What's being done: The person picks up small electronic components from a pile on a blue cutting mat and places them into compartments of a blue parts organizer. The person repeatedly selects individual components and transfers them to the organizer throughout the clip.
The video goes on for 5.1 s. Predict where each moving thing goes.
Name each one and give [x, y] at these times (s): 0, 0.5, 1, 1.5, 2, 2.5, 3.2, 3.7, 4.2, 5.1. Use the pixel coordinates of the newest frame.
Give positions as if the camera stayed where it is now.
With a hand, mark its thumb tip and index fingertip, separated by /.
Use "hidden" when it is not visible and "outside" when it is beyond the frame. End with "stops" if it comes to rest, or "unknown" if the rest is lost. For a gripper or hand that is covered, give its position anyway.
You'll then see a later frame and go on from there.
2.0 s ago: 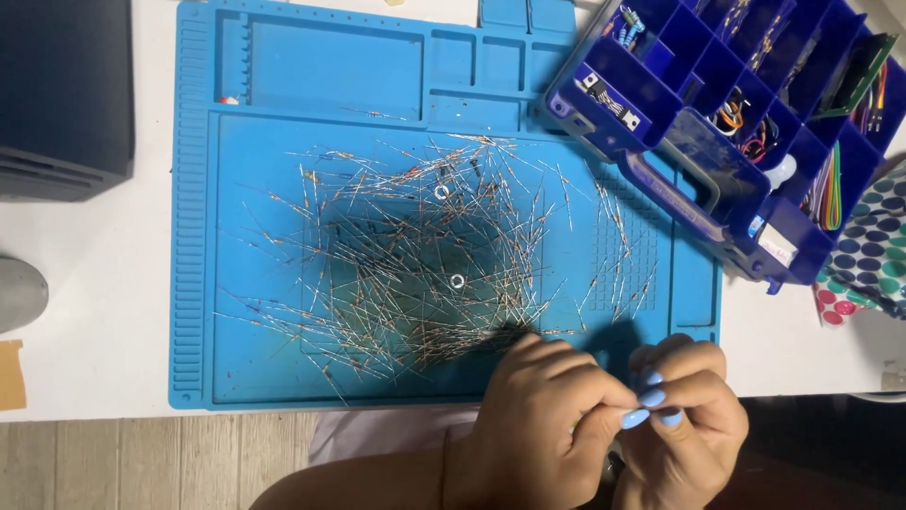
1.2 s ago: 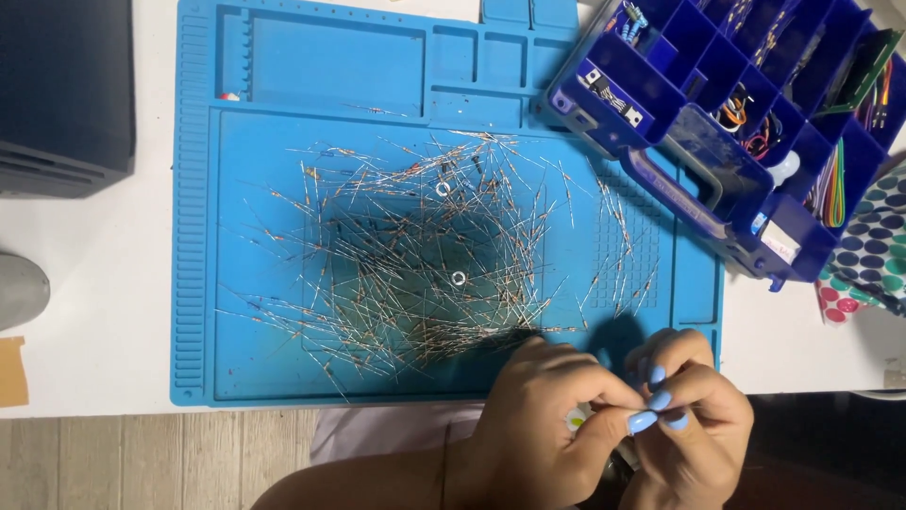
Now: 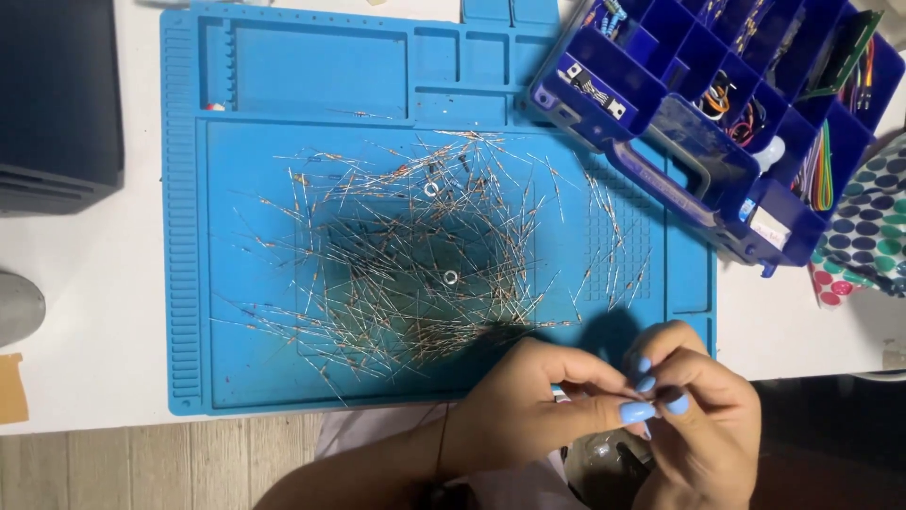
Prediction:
small resistor with wire leads: [651, 399] [652, 402] [655, 406] [651, 404] [662, 413] [655, 405] [674, 380] [663, 385] outside hidden
left hand: [636, 414]/[646, 400] [642, 414]/[643, 414] [631, 424]/[644, 410] [631, 410]/[630, 411] [627, 417]/[638, 426] [641, 415]/[643, 413] [639, 404]/[646, 407] [639, 406]/[637, 406] [625, 405]/[627, 403] [558, 372]/[543, 344]
right hand: [667, 392]/[652, 409] [665, 390]/[648, 401] [673, 393]/[662, 404] [665, 397]/[653, 402] [682, 401]/[664, 411] [670, 402]/[656, 419] [713, 348]/[697, 362] [680, 364]/[685, 378] outside [596, 390]/[609, 347]

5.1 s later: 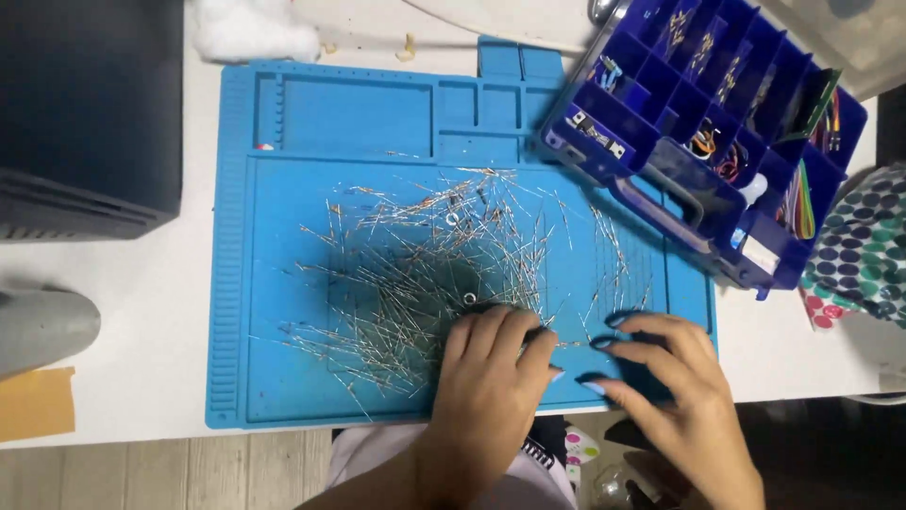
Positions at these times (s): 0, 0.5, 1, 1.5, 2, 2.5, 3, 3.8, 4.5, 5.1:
small resistor with wire leads: [572, 344] [579, 362] [607, 371] [613, 372] [618, 384] [620, 397] [626, 406] [630, 427] [633, 433] [638, 420]
left hand: [562, 373]/[549, 345] [546, 345]/[547, 359] [592, 368]/[581, 371] [588, 374]/[579, 375] [601, 390]/[606, 387] [611, 409]/[607, 416] [607, 413]/[620, 403] [616, 452]/[611, 444] [623, 452]/[623, 442] [618, 452]/[619, 441]
right hand: [597, 389]/[607, 350] [628, 372]/[634, 355] [620, 372]/[614, 363] [641, 368]/[640, 359] [626, 380]/[621, 381] [631, 384]/[626, 386] [641, 398]/[629, 400] [647, 415]/[632, 426] [651, 428]/[630, 434] [675, 398]/[655, 401]

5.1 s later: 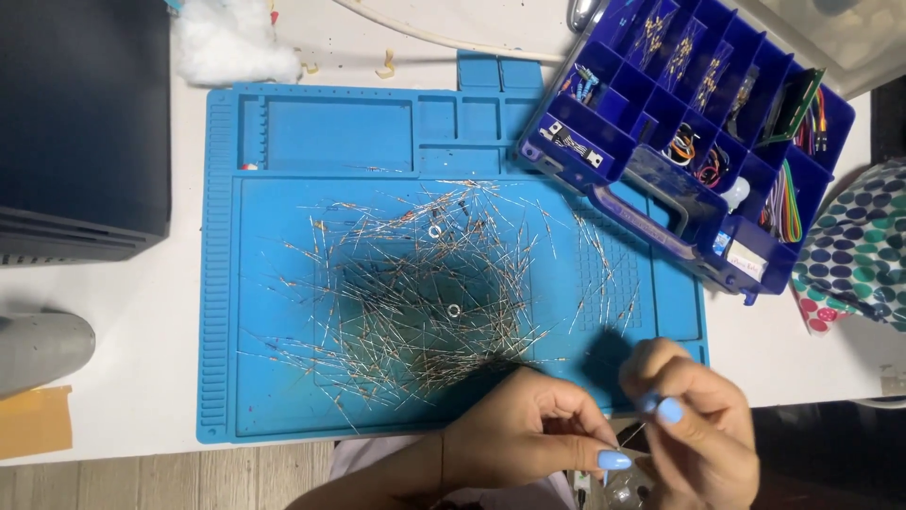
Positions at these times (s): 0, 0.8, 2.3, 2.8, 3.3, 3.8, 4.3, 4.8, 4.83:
left hand: [614, 466]/[615, 454] [611, 433]/[604, 430] [550, 372]/[521, 386] [556, 417]/[531, 397] [552, 414]/[521, 396] [530, 385]/[536, 409] [577, 408]/[580, 410] [573, 422]/[592, 416] [572, 422]/[590, 416]
right hand: [668, 411]/[649, 413] [780, 214]/[801, 221] [596, 390]/[596, 375] [584, 408]/[588, 387] [583, 410]/[588, 388] [593, 415]/[597, 389] [611, 412]/[610, 400] [637, 406]/[628, 398] [644, 405]/[635, 397]

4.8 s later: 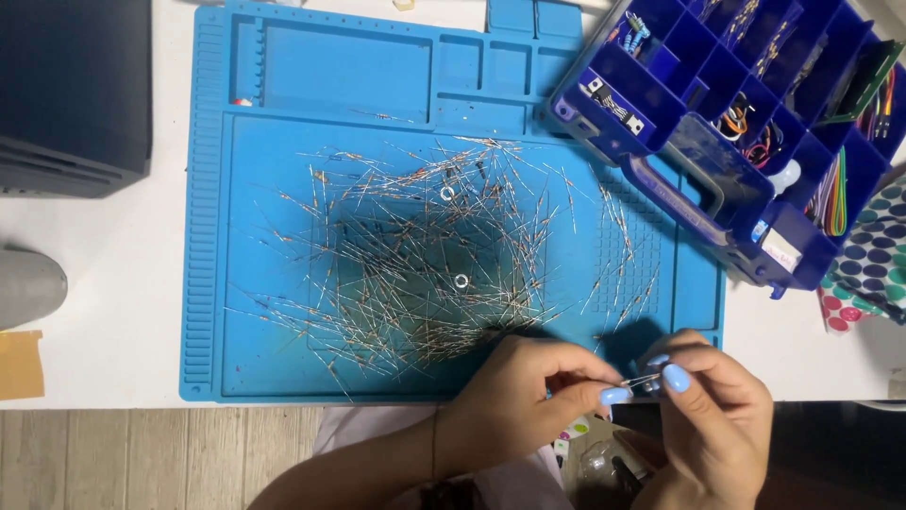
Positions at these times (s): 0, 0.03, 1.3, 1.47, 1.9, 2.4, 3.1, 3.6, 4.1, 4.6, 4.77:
small resistor with wire leads: [637, 380] [640, 380] [659, 389] [715, 283] [848, 35] hidden hidden hidden hidden hidden hidden
pile of loose resistors: [422, 261] [422, 261] [422, 261] [422, 261] [422, 261] [422, 261] [422, 261] [422, 261] [423, 269] [405, 268] [401, 270]
left hand: [604, 391]/[624, 386] [604, 390]/[622, 386] [640, 407]/[625, 404] [639, 400]/[633, 393] [642, 389]/[624, 390] [594, 352]/[590, 347] [579, 362]/[560, 335] [615, 363]/[586, 338] [502, 355]/[483, 282] [488, 338]/[476, 265] [492, 346]/[483, 273]
right hand: [670, 379]/[661, 371] [678, 379]/[669, 370] [677, 379]/[673, 384] [794, 280]/[796, 286] [891, 2]/[864, 37] [860, 205]/[839, 208] [635, 383]/[638, 338] [667, 378]/[666, 345] [523, 362]/[512, 294] [537, 354]/[540, 280] [528, 351]/[516, 286]

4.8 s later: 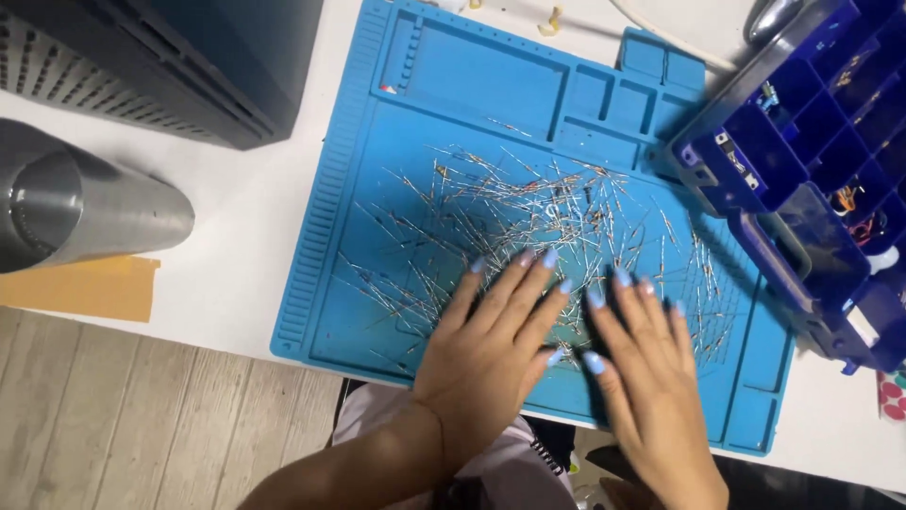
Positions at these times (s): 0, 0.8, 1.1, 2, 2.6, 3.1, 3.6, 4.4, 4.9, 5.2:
small resistor with wire leads: hidden hidden hidden hidden hidden hidden hidden [625, 373] [677, 415] [700, 416]
pile of loose resistors: [510, 258] [499, 262] [487, 262] [506, 253] stops
left hand: [558, 351]/[567, 279] [541, 322]/[544, 252] [564, 336]/[581, 263] [607, 354]/[606, 258] [583, 332]/[594, 342] [603, 339]/[599, 366] [600, 383]/[591, 368] [607, 357]/[599, 375] [668, 409]/[667, 402] [667, 406]/[674, 404]
right hand: [595, 362]/[597, 297] [560, 345]/[584, 258] [583, 339]/[588, 263] [681, 403]/[707, 355] [641, 395]/[653, 361] [636, 387]/[644, 365] [647, 396]/[652, 376] [639, 377]/[632, 369] [685, 421]/[678, 406] [722, 419]/[700, 413]

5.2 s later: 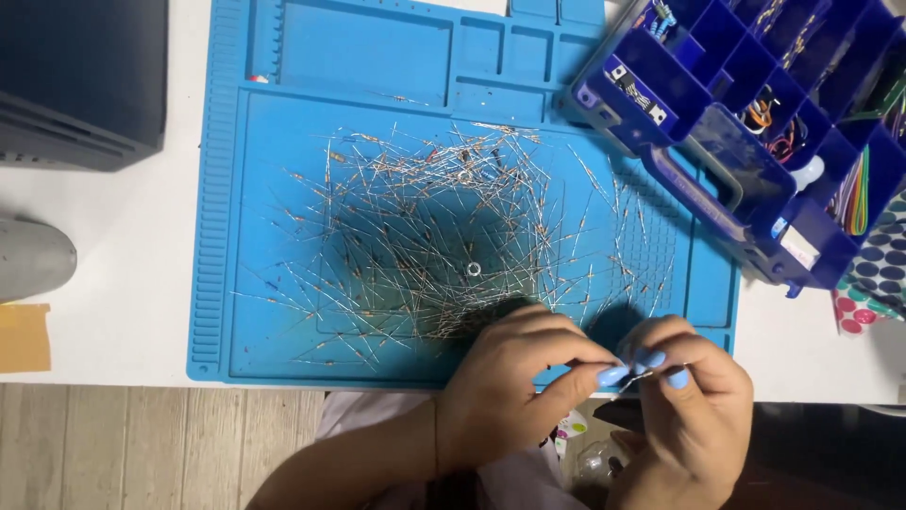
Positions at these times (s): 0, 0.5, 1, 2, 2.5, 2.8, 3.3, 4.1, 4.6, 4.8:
small resistor with wire leads: [644, 374] [629, 395] [643, 374] [642, 379] [642, 384] [650, 386] [638, 395] [649, 397] stops
left hand: [605, 371]/[615, 367] [625, 380]/[633, 389] [626, 381]/[626, 367] [618, 389]/[620, 383] [619, 385]/[615, 387] [630, 405]/[611, 397] [616, 398]/[601, 412] [622, 408]/[615, 401] [623, 401]/[604, 413] [625, 402]/[604, 415]
right hand: [668, 373]/[649, 370] [635, 388]/[634, 387] [649, 381]/[654, 354] [651, 381]/[653, 366] [649, 383]/[644, 380] [677, 392]/[663, 383] [643, 396]/[646, 404] [645, 418]/[649, 383] [651, 390]/[649, 397] [663, 386]/[660, 393]

